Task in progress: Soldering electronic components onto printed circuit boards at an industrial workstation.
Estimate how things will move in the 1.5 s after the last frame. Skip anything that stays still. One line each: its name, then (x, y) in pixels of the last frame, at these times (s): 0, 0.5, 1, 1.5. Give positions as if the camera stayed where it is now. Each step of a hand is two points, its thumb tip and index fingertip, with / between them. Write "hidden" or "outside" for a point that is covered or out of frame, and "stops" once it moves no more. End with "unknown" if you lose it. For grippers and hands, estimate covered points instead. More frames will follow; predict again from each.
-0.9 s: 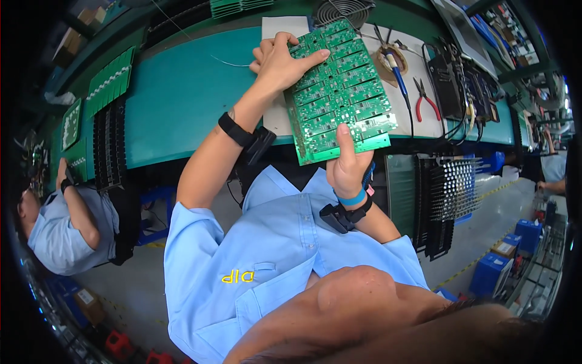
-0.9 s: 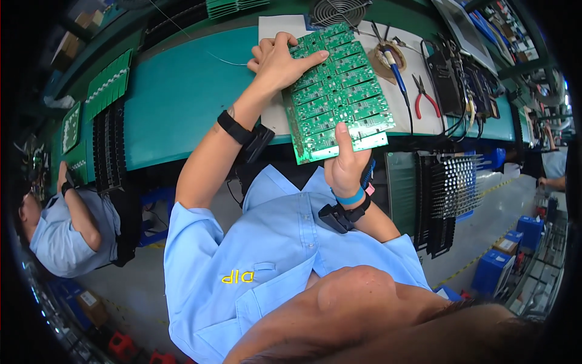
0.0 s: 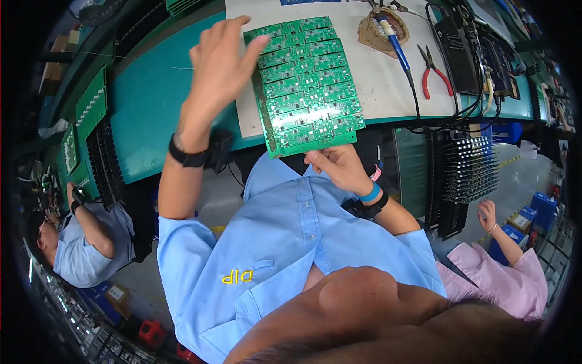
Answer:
thin solder wire: (178, 68) (217, 56) (183, 28) (195, 22)
blue-handled soldering iron: (395, 43) (395, 43) (396, 42) (413, 71)
left hand: (264, 45)/(244, 22) (208, 65)/(207, 59) (273, 40)/(269, 38) (282, 43)/(281, 39)
right hand: (311, 154)/(304, 154) (314, 158)/(310, 161) (417, 71)/(396, 53) (429, 101)/(437, 89)

